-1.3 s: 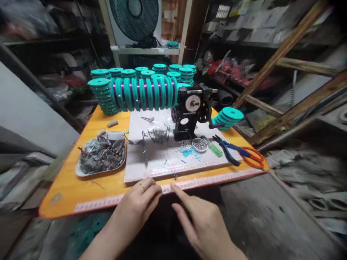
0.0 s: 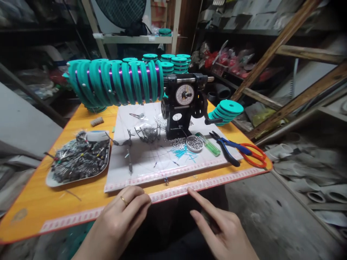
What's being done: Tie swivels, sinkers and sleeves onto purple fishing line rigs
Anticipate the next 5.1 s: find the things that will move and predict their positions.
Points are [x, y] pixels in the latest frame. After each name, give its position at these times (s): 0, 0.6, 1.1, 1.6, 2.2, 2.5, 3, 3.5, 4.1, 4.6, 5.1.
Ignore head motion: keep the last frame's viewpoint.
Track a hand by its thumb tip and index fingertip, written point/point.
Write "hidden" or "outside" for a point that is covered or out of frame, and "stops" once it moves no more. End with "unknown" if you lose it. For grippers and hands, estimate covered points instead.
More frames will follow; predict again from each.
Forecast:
purple fishing line: [169, 195] [168, 195] [151, 218] [150, 225] [139, 233] [130, 244] [136, 231] [139, 228] [168, 200] [155, 200] [170, 195]
small blue sleeve: hidden hidden [150, 218] [149, 225] [139, 234] [130, 245] [134, 236] [138, 229] hidden hidden hidden
left hand: [144, 204]/[153, 204] [144, 203]/[151, 204] [138, 215]/[144, 219] [148, 224]/[140, 210] [137, 234]/[135, 235] [126, 241]/[124, 232] [137, 230]/[141, 230] [140, 237]/[140, 233] [144, 205]/[149, 209] [147, 200]/[151, 205] [150, 204]/[152, 204]
right hand: [196, 213]/[190, 190] [197, 213]/[191, 191] [158, 213]/[153, 214] [160, 224]/[153, 227] [147, 224]/[137, 226] [140, 230]/[132, 241] [139, 228]/[139, 229] [147, 220]/[139, 223] [189, 195]/[185, 186] [167, 215]/[158, 196] [197, 206]/[190, 188]

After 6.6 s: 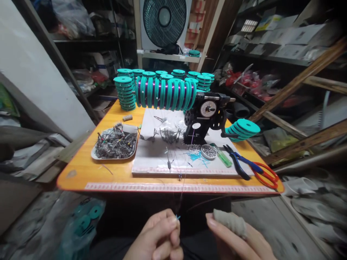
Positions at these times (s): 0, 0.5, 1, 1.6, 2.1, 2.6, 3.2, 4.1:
purple fishing line: [181, 202] [157, 201] [165, 202] [166, 203] [168, 210] [181, 208] [184, 212] [167, 196]
small blue sleeve: [178, 217] hidden hidden hidden hidden hidden [181, 228] hidden
left hand: [179, 216]/[173, 236] [158, 206]/[158, 215] [162, 211]/[158, 222] [163, 222]/[166, 228] [162, 218]/[166, 226] [179, 217]/[181, 219] [172, 232]/[176, 240] [160, 208]/[161, 212]
right hand: [218, 228]/[204, 219] [167, 201]/[158, 207] [177, 196]/[165, 193] [178, 235]/[171, 240] [170, 197]/[158, 198] [187, 230]/[179, 232] [205, 246]/[191, 243] [164, 178]/[159, 181]

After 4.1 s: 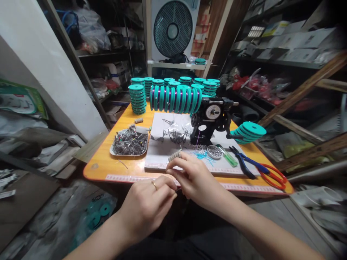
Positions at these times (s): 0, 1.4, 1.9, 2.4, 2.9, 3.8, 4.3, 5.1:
purple fishing line: [177, 185] [181, 221] [182, 202] [181, 201] [180, 208] [185, 226] [179, 208] [183, 202]
left hand: [171, 196]/[172, 199] [183, 201]/[175, 213] [181, 205]/[174, 216] [176, 206]/[178, 214] [182, 203]/[174, 216] [181, 205]/[177, 216] [180, 202]/[173, 216] [177, 208]/[178, 215]

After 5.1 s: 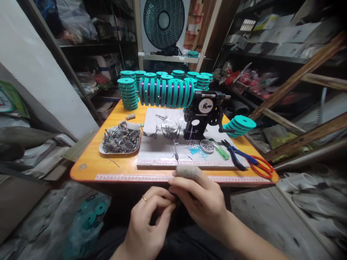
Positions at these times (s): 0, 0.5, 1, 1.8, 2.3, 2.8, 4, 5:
purple fishing line: [176, 198] [179, 191] [171, 198] [162, 195] [157, 185] [165, 186] [165, 184] [158, 185]
left hand: [170, 204]/[171, 211] [177, 202]/[173, 215] [162, 204]/[169, 208] [162, 194]/[157, 203] [150, 181]/[141, 170] [164, 176]/[165, 180] [168, 186]/[166, 182] [155, 195]/[160, 189]
right hand: [178, 188]/[172, 187] [182, 209]/[177, 214] [170, 192]/[166, 200] [169, 197]/[163, 197] [169, 185]/[166, 185] [171, 190]/[167, 188] [170, 184]/[167, 186] [173, 191]/[169, 187]

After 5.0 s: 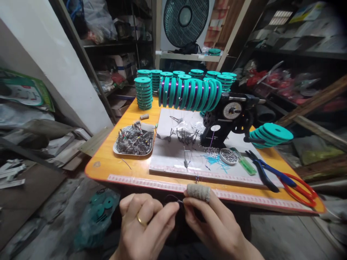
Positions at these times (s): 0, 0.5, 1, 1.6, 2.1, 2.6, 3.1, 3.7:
purple fishing line: [173, 197] [184, 212] [189, 212] [173, 217] [147, 213] [146, 199] [171, 207] [168, 208]
small metal swivel: [181, 201] [191, 215] [193, 214] [171, 224] [169, 216] [167, 208] [174, 205] [170, 207]
left hand: [170, 208]/[175, 203] [183, 214]/[184, 216] [186, 211]/[186, 213] [168, 213]/[174, 217] [137, 199]/[140, 198] [125, 195]/[129, 194] [170, 210]/[173, 204] [168, 211]/[172, 205]
right hand: [190, 208]/[186, 202] [200, 216]/[197, 212] [203, 212]/[199, 214] [185, 222]/[179, 228] [159, 228]/[152, 232] [176, 208]/[174, 210] [178, 206]/[177, 207] [177, 209]/[175, 209]

